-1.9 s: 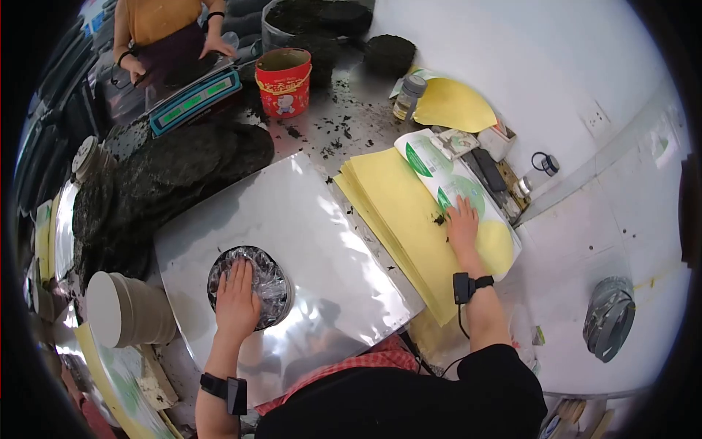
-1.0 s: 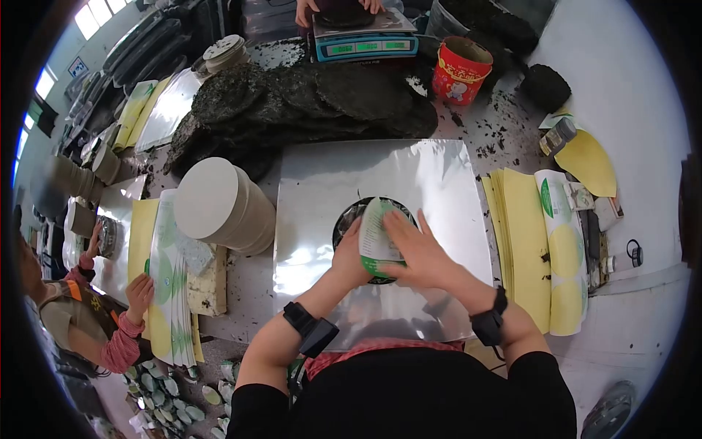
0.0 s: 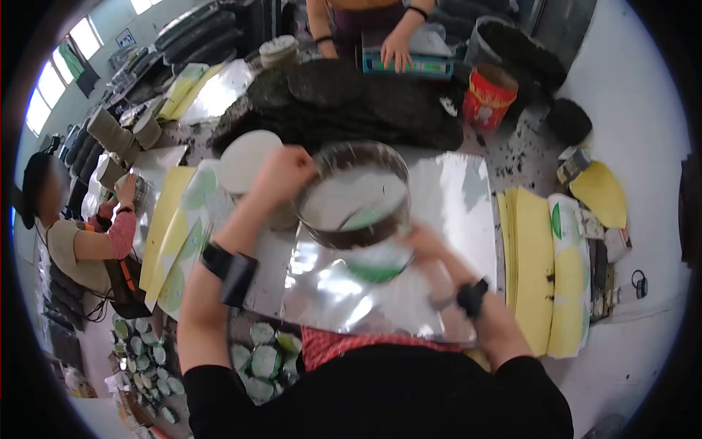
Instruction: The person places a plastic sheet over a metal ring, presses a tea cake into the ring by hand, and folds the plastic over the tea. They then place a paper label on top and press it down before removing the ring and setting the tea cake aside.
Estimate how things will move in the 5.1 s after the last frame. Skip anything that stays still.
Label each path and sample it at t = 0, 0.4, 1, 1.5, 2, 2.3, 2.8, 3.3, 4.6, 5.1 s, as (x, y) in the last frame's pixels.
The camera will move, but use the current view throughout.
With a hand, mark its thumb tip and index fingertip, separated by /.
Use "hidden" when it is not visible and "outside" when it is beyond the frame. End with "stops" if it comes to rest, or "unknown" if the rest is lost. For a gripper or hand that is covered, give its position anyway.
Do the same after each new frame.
metal ring mold: (353, 195) (399, 234) (425, 229) (324, 323) (407, 227) stops
clear plastic sheet: (389, 247) (389, 247) (394, 237) (397, 225) (404, 234) (403, 227) (403, 227) (403, 227) (404, 233) (400, 236)
dark round tea cake: hidden hidden hidden hidden hidden hidden (346, 94) (378, 75) (502, 206) (453, 182)
white cardboard disc: (250, 161) (250, 161) (250, 161) (250, 161) (250, 161) (250, 161) (250, 161) (250, 161) (409, 210) (406, 232)
left hand: (316, 173)/(312, 172) (313, 283)/(310, 276) (318, 310)/(320, 304) (341, 242)/(338, 243) (376, 243)/(383, 236) (410, 128)/(409, 117) (348, 111)/(347, 98) (365, 108)/(371, 95) (422, 229)/(435, 197) (407, 211)/(408, 191)
right hand: (388, 246)/(385, 234) (418, 231)/(427, 200) (452, 241)/(455, 215) (379, 300)/(356, 270) (436, 305)/(416, 296) (441, 302)/(435, 287) (435, 284)/(425, 270) (456, 208)/(448, 190) (532, 228)/(531, 215) (497, 199)/(501, 173)

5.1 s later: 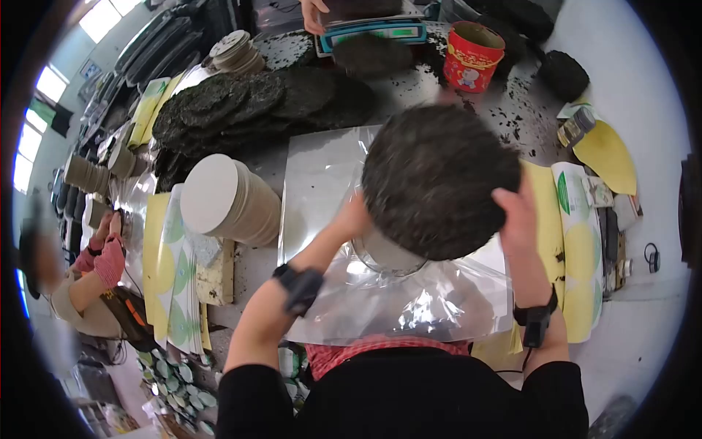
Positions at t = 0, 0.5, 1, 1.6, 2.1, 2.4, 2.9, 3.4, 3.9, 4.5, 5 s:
dark round tea cake: (439, 182) (396, 225) (393, 230) (397, 227) (396, 228) (396, 230) (392, 241) stops
left hand: (390, 216)/(389, 188) (378, 240)/(380, 198) (385, 256)/(400, 208) (364, 245)/(362, 246) (335, 176)/(332, 172) (309, 300)/(318, 276) (413, 271)/(403, 268) (403, 273)/(409, 230) (349, 267)/(344, 244) (382, 236)/(389, 225) (403, 260)/(408, 222)
right hand: (495, 200)/(499, 162) (402, 240)/(391, 214) (397, 249)/(395, 213) (397, 255)/(380, 212) (392, 254)/(377, 210) (395, 255)/(377, 212) (394, 227)/(385, 209) (450, 345)/(444, 312) (397, 252)/(396, 240) (390, 243)/(390, 225) (494, 218)/(496, 205)

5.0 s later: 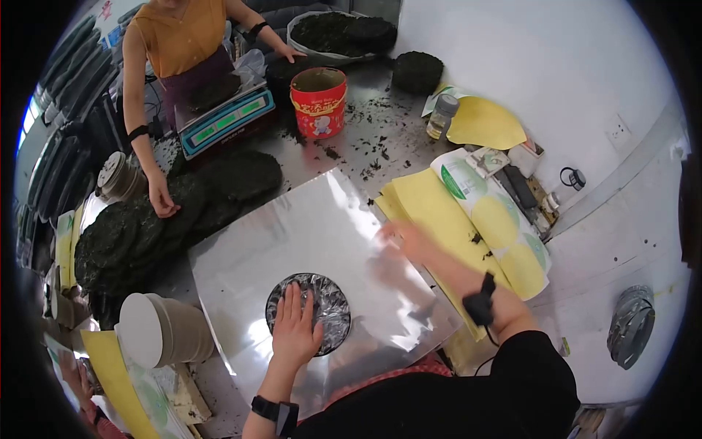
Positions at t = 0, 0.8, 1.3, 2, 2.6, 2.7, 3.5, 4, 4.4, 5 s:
metal ring mold: (308, 315) (308, 315) (308, 315) (246, 325) (312, 301) (312, 301) (324, 269) (321, 286) (297, 389) (302, 294)
clear plastic sheet: (308, 315) (308, 315) (308, 315) (298, 413) hidden hidden hidden hidden hidden hidden
dark round tea cake: (308, 315) (308, 315) (308, 315) (297, 416) hidden hidden hidden hidden hidden hidden
round green and white label: (463, 178) (305, 317) (301, 321) (296, 421) hidden hidden hidden hidden hidden hidden
clear plastic sheet: (318, 291) (318, 291) (318, 291) (318, 291) (318, 291) (318, 291) (318, 291) (300, 297) (305, 293) (306, 296)
left hand: (321, 324)/(308, 291) (325, 334)/(316, 303) (297, 319)/(292, 298) (190, 322)/(187, 319) (257, 340)/(252, 325) (250, 360)/(244, 345) (280, 401)/(275, 401) (285, 412)/(283, 409) (232, 351)/(238, 351) (275, 373)/(274, 361)
right hand: (385, 249)/(382, 236) (332, 349)/(313, 313) (291, 344)/(278, 314) (320, 390)/(302, 382) (367, 287)/(349, 260) (368, 288)/(351, 260) (355, 262)/(346, 238) (352, 279)/(337, 248) (321, 366)/(299, 342) (361, 383)/(344, 368)

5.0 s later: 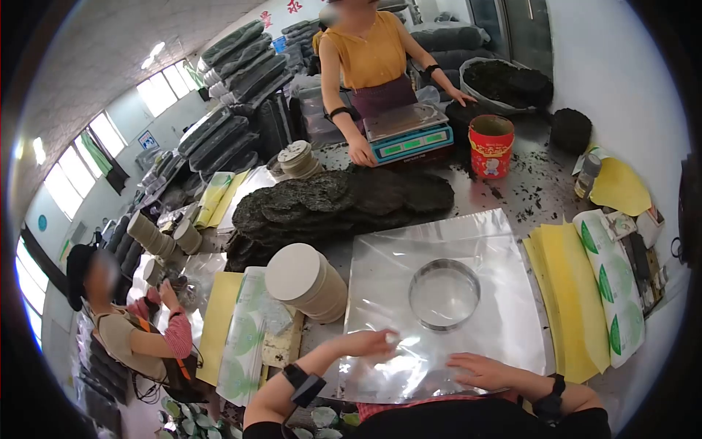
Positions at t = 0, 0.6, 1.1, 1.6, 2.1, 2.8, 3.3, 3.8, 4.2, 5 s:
dark round tea cake: hidden (330, 188) (332, 178) (426, 247) (454, 257) (518, 259) (469, 249) (445, 291) stops
white cardboard disc: (292, 271) (292, 271) (292, 271) (292, 271) (293, 271) (444, 291) (445, 300) hidden hidden hidden
left hand: (393, 346)/(394, 339) (348, 209)/(337, 204) (343, 203)/(338, 199) (407, 286)/(405, 272) (308, 294)/(299, 271) (460, 307)/(469, 276) (430, 283)/(434, 270) (413, 292)/(411, 269) (440, 322)/(444, 276) (376, 253)/(362, 241)
right hand: (457, 379)/(449, 364) (464, 372)/(464, 372) (473, 355)/(469, 349) (452, 250)/(467, 236) (485, 271)/(486, 249) (542, 276)/(537, 266) (507, 241)/(511, 222) (452, 298)/(443, 275) (449, 320)/(444, 281) (443, 322)/(423, 281)

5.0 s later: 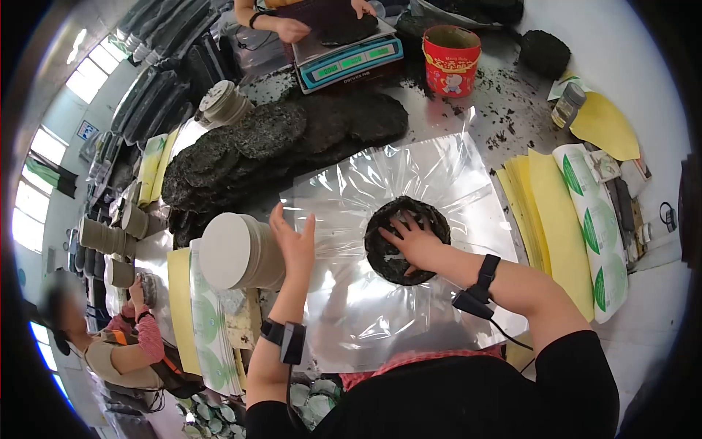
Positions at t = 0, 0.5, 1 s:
clear plastic sheet: (400, 241) (406, 240) (419, 242)
dark round tea cake: (407, 239) (407, 238) (408, 255)
left hand: (315, 210)/(294, 197) (336, 312)/(332, 293) (429, 287)/(418, 283)
right hand: (410, 276)/(381, 230) (406, 270)/(380, 227) (415, 247)/(407, 225)

